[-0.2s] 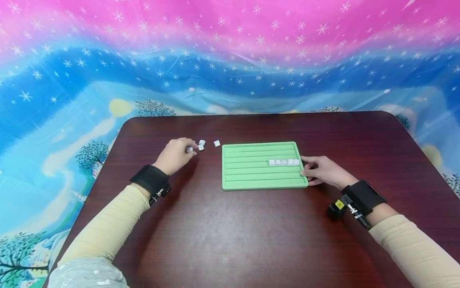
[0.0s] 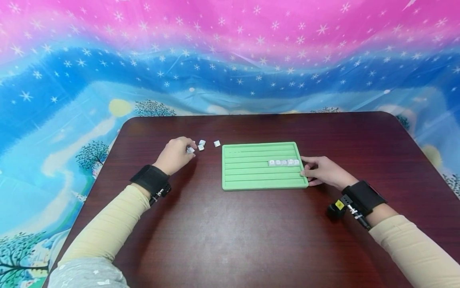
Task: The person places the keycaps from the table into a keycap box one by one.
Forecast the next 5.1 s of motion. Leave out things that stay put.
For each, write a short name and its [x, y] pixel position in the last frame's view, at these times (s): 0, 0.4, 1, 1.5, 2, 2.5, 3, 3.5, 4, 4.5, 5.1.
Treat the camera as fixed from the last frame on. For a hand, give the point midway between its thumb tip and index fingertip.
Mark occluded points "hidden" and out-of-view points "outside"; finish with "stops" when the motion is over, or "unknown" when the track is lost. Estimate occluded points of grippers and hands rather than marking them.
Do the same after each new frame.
white keycap: [190, 150] [197, 149] [217, 147] [235, 150] [249, 155] [257, 161] [263, 162] stops
left hand: [197, 151] [202, 150] [222, 147] [238, 151] [255, 157] [262, 163] [264, 164] [269, 165] stops

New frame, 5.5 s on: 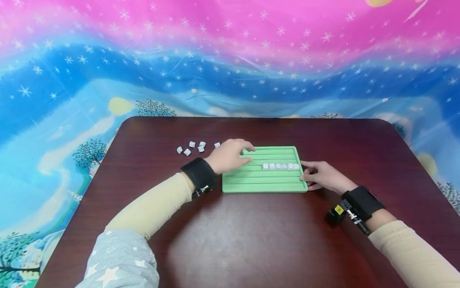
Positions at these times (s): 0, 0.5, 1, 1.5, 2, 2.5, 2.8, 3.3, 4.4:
white keycap: [188, 152] hidden hidden hidden hidden [196, 151] [197, 152] [201, 153] [221, 156]
left hand: [256, 156] [211, 143] [193, 150] [193, 150] [194, 149] [200, 151] [202, 152] [206, 155] [226, 156]

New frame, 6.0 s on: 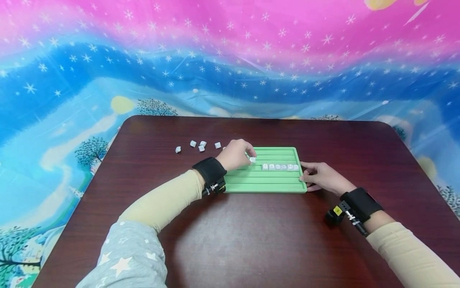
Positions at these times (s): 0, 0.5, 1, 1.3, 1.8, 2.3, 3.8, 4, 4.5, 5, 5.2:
white keycap: [252, 159] [254, 164] [256, 167] stops
left hand: [256, 161] [257, 165] [260, 167] [263, 168] [263, 168] [260, 161] [185, 144] [181, 145] [182, 151] stops

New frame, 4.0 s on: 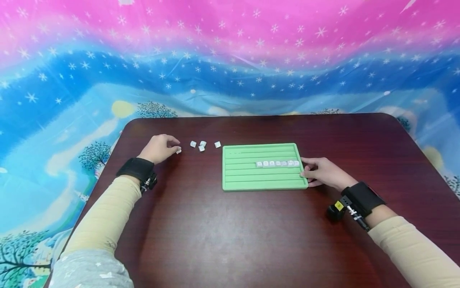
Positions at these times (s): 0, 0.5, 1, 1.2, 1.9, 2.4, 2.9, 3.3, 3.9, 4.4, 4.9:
white keycap: [178, 150] [179, 152] [180, 153] [181, 153] [199, 149] [208, 149] [218, 150] [227, 151] [238, 155] [247, 158] [249, 164]
left hand: [181, 146] [182, 151] [185, 153] [185, 153] [203, 149] [212, 148] [222, 149] [232, 152] [242, 157] [251, 160] [251, 165]

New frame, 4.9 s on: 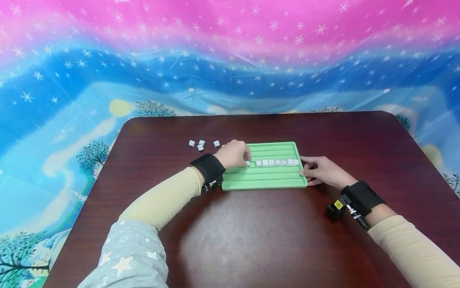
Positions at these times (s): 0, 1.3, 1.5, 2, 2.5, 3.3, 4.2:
left hand: [251, 165] [255, 165] [254, 165] [253, 164] [243, 148] [195, 139] [195, 143]

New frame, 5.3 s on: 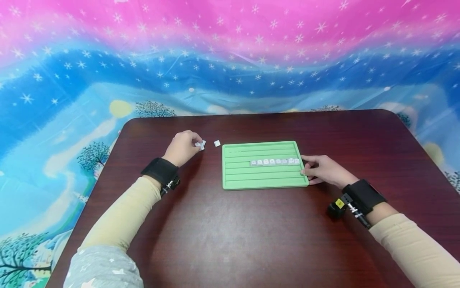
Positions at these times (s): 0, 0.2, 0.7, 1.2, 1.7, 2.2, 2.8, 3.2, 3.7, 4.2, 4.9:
white keycap: [198, 145] [205, 147] [216, 151] [228, 155] [238, 156] [244, 160] [247, 163] stops
left hand: [203, 145] [209, 147] [220, 151] [232, 156] [243, 156] [249, 160] stops

